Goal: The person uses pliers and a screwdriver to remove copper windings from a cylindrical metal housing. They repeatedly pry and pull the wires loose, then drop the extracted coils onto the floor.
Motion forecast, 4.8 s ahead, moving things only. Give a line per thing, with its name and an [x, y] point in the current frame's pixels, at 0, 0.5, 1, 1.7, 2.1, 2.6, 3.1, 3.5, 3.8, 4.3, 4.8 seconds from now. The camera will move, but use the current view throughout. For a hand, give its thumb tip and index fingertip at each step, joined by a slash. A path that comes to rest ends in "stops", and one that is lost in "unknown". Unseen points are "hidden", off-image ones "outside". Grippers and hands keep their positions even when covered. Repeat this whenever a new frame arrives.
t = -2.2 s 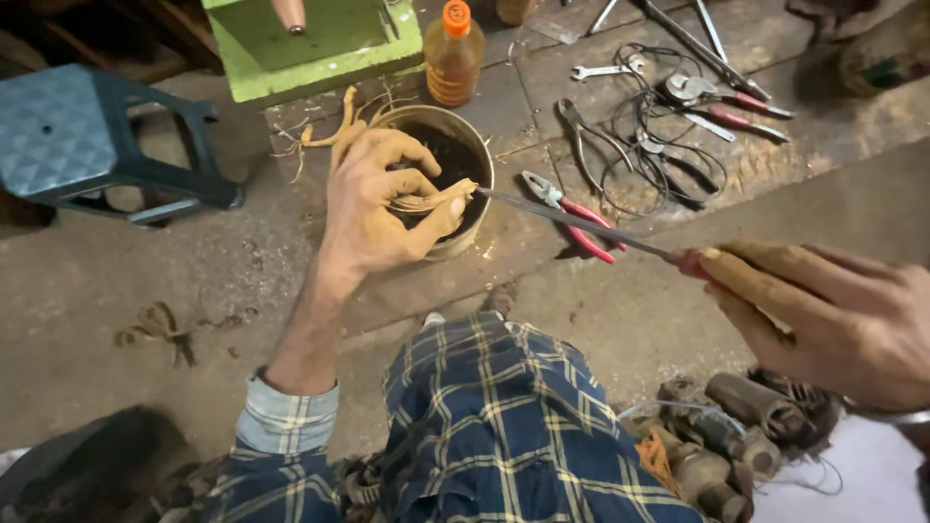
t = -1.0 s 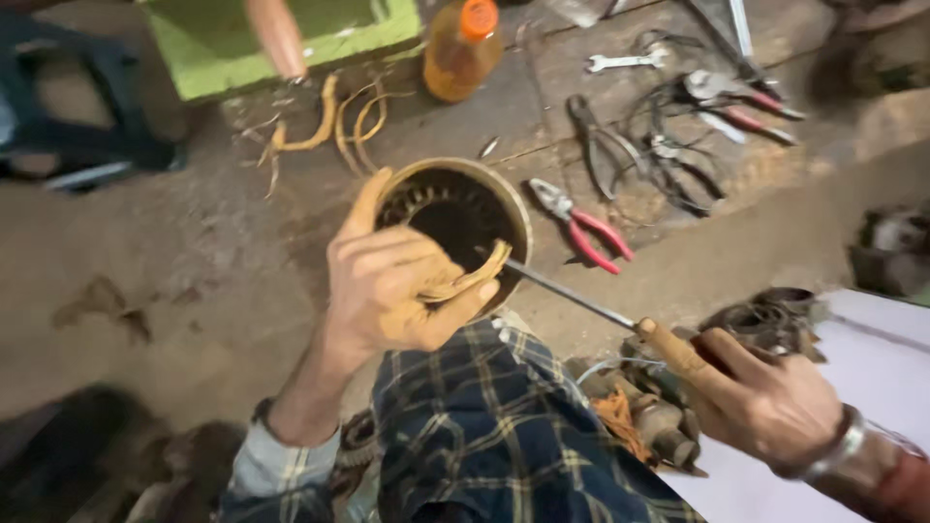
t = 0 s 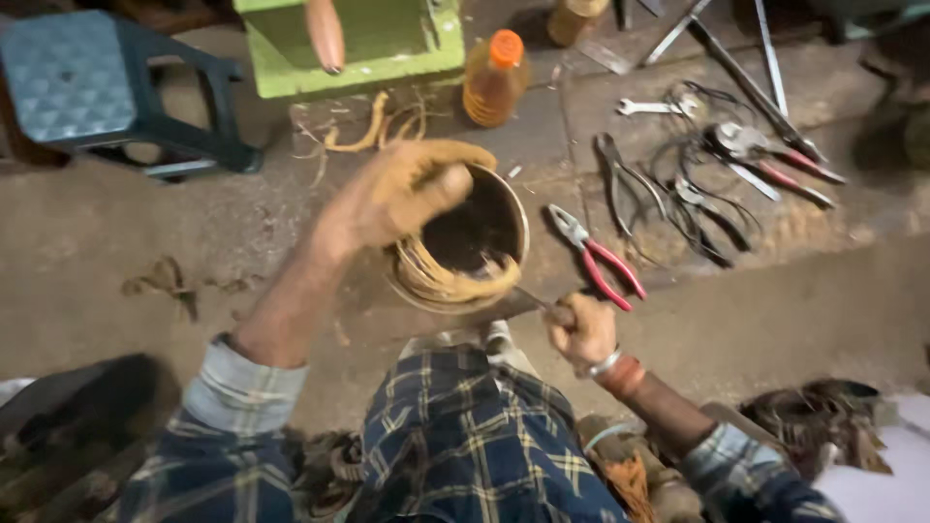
red-handled screwdriver: [541, 304] [559, 294] [615, 337] [822, 298] [634, 191] [618, 195] stops
large copper winding bundle: [453, 280] [465, 261] [456, 238] [483, 207] [500, 212] [473, 209] [446, 207] [455, 208] [467, 217] [489, 238] [491, 200]
left hand: [469, 183]/[484, 161] [481, 267]/[472, 138] [517, 205]/[466, 151] [503, 266]/[488, 171] [505, 245]/[480, 186] [466, 240]/[455, 201] [443, 236]/[441, 201] [456, 241]/[473, 207] [462, 224]/[478, 200] [499, 243]/[476, 239] [493, 202]/[491, 176]
right hand: [551, 315]/[564, 318] [568, 319]/[586, 309] [675, 395]/[714, 374] outside [699, 222]/[696, 221] [515, 281]/[530, 254] [442, 279]/[479, 253] [435, 318]/[477, 257] [435, 324]/[468, 304] [535, 323]/[566, 289] [606, 279]/[606, 262]

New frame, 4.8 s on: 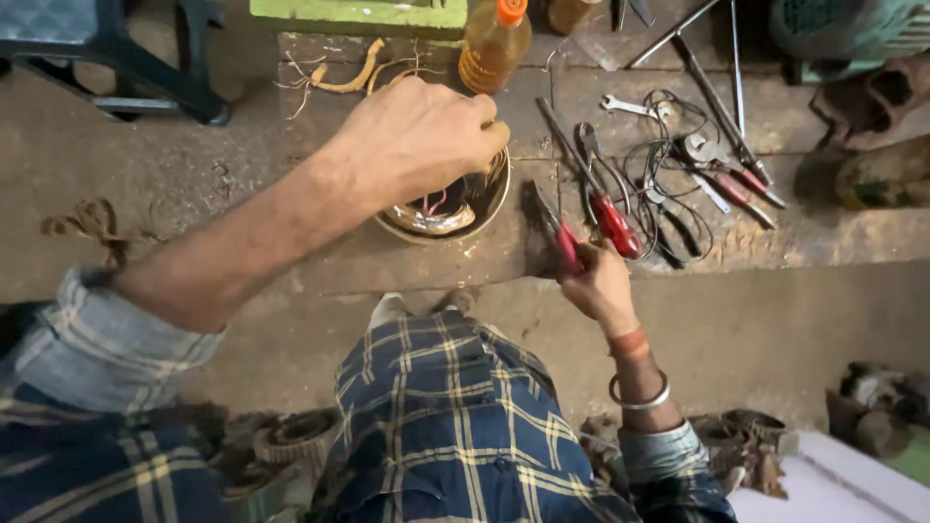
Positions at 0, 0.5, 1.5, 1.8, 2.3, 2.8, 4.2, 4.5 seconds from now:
red-handled combination pliers: [562, 240] [561, 266] [556, 282] [579, 299] [545, 252] [568, 244] [577, 253] [587, 280]
cylindrical metal motor housing: [443, 180] [437, 169] [457, 179] [453, 183] [441, 179] [448, 184] [454, 189] [463, 189]
large copper winding bundle: [472, 160] [467, 148] [459, 188] [463, 195] [448, 165] [497, 137] [518, 134] [514, 110]
left hand: [475, 160]/[477, 133] [505, 153]/[476, 155] [486, 222]/[459, 178] [485, 212]/[440, 175] [470, 208]/[425, 149] [520, 171]/[481, 137] [538, 118]/[472, 125] [521, 114]/[473, 126]
right hand: [566, 272]/[568, 257] [575, 323]/[553, 249] [619, 388]/[612, 358] [609, 363]/[612, 353] [587, 286]/[547, 251] [644, 320]/[633, 297] [653, 327]/[639, 320] [600, 320]/[584, 311]

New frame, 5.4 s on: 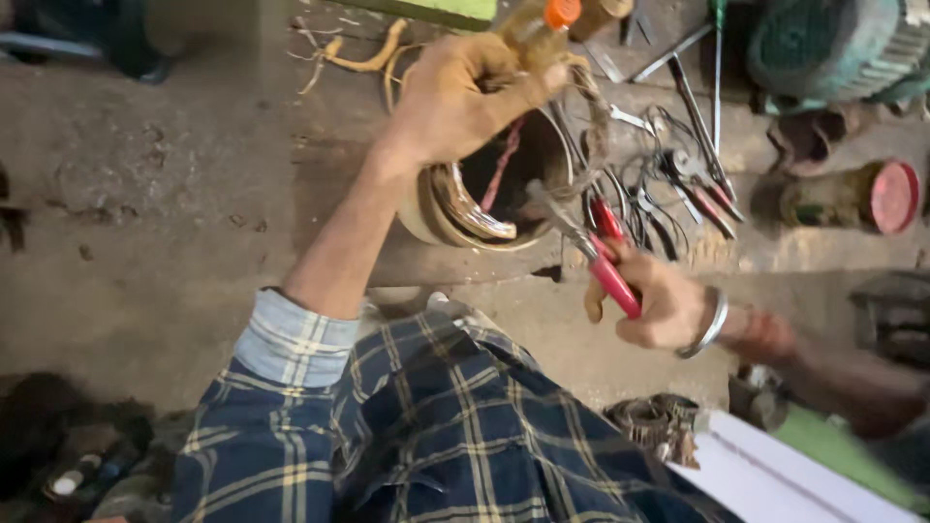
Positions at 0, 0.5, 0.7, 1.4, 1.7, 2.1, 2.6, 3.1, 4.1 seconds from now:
red-handled combination pliers: [594, 254] [544, 223] [542, 214] [600, 191] [569, 173] [618, 259] [534, 213] [601, 247] [451, 297]
cylindrical metal motor housing: [494, 177] [482, 165] [479, 168] [490, 160] [495, 161] [485, 161] [474, 173] [494, 172] [489, 171]
large copper winding bundle: [574, 94] [554, 79] [550, 72] [542, 86] [520, 79] [527, 94] [472, 94] [457, 137] [463, 152]
left hand: [558, 87]/[495, 108] [529, 68]/[471, 86] [524, 66]/[473, 81] [527, 179]/[474, 73] [524, 136]/[477, 36] [526, 154]/[481, 23] [442, 108]/[446, 102] [474, 258]/[413, 167] [449, 199]/[424, 143]
right hand: [622, 325]/[598, 311] [548, 319]/[548, 283] [553, 306]/[548, 261] [659, 256]/[641, 225] [609, 249]/[585, 212] [649, 344]/[592, 260] [499, 273]/[512, 216] [610, 339]/[577, 241] [460, 401]/[437, 320]

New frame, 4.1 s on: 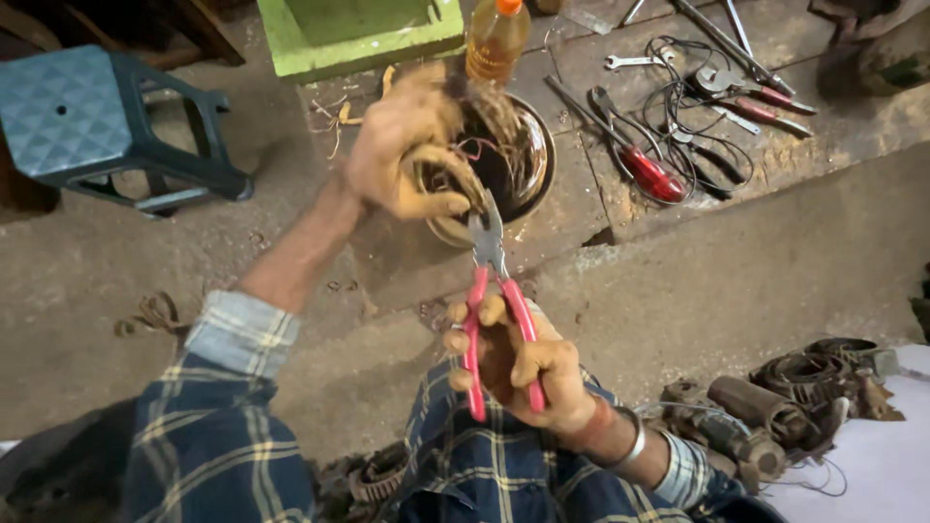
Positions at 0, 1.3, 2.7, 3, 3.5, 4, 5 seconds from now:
red-handled combination pliers: [493, 283] [656, 298] [552, 234] [546, 245] [601, 255] [564, 245] [521, 238]
cylindrical metal motor housing: [487, 160] [517, 174] [495, 159] [499, 155] [510, 164] [505, 157] [494, 161]
large copper winding bundle: [458, 153] [537, 209] [495, 190] [498, 185] [521, 223] [512, 199] [500, 173]
left hand: [466, 198]/[428, 158] [528, 186]/[542, 156] [488, 242]/[502, 148] [494, 233]/[491, 97] [529, 237]/[497, 95] [509, 228]/[485, 96] [472, 228]/[487, 136]
right hand: [529, 377]/[487, 308] [667, 333]/[674, 320] [620, 298]/[548, 266] [590, 310]/[527, 285] [604, 301]/[617, 305] [564, 296]/[564, 257] [547, 327]/[507, 275]

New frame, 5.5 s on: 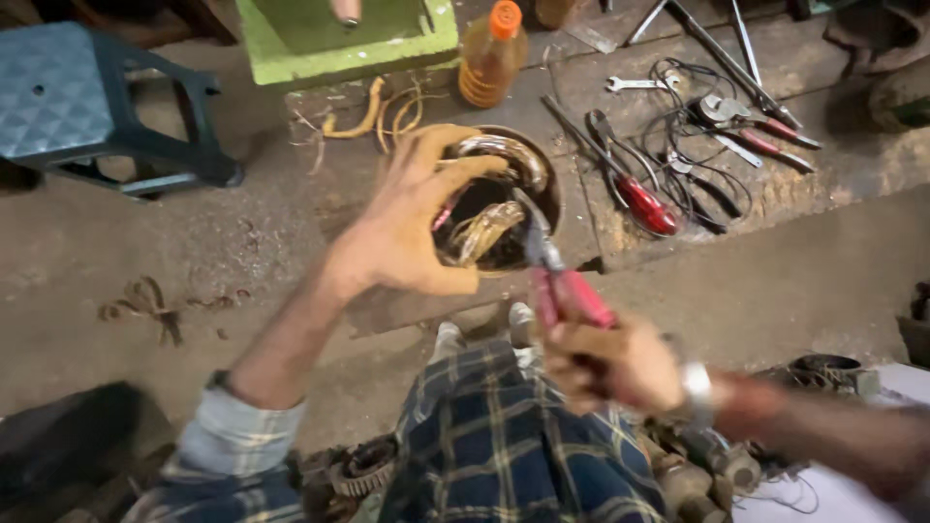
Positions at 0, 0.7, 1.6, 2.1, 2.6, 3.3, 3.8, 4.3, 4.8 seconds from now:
red-handled combination pliers: [554, 276] [557, 274] [520, 283] [527, 268] [522, 270] [424, 319] [472, 289] [621, 284] [612, 250]
large copper winding bundle: [490, 225] [515, 226] [443, 236] [454, 191] [439, 200] [145, 430] [118, 344] [204, 285] [204, 285]
left hand: [475, 277]/[494, 161] [472, 286]/[501, 177] [428, 309]/[431, 167] [436, 273]/[426, 170] [417, 291]/[400, 206] [145, 474]/[86, 468] [78, 365]/[111, 368] [553, 302]/[534, 130] [518, 256]/[498, 187]
right hand: [555, 344]/[549, 337] [546, 340]/[539, 300] [521, 339]/[511, 322] [550, 358]/[499, 303] [522, 329]/[494, 285] [475, 355]/[429, 323] [510, 342]/[478, 297] [641, 322]/[641, 279] [624, 295]/[623, 287]

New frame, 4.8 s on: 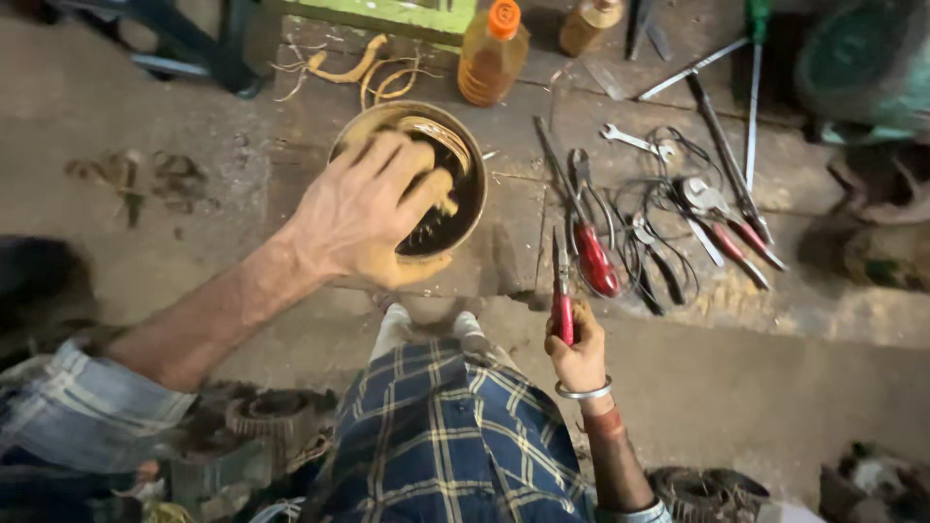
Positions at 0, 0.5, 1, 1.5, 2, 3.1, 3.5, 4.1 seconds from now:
red-handled combination pliers: [561, 293] [559, 282] [496, 319] [460, 302] [450, 289] [473, 308] [504, 341] [493, 415]
cylindrical metal motor housing: [408, 182] [414, 180] [428, 184] [420, 187] [417, 184] [432, 198] [436, 202] [443, 214]
small copper winding bundle: [440, 203] [436, 209] [440, 216] [426, 202] [449, 199] [440, 206] [448, 248] [450, 360]
left hand: [441, 256]/[440, 180] [449, 257]/[431, 190] [450, 240]/[443, 210] [442, 222]/[438, 194] [463, 180]/[468, 135] [438, 229]/[489, 153] [424, 266]/[487, 172] [391, 300]/[479, 182]
right hand: [555, 340]/[557, 332] [577, 383]/[545, 310] [587, 446]/[511, 328] [470, 433]/[447, 363] [434, 378]/[407, 328] [449, 395]/[430, 362] [470, 406]/[486, 403] [474, 418]/[485, 377]

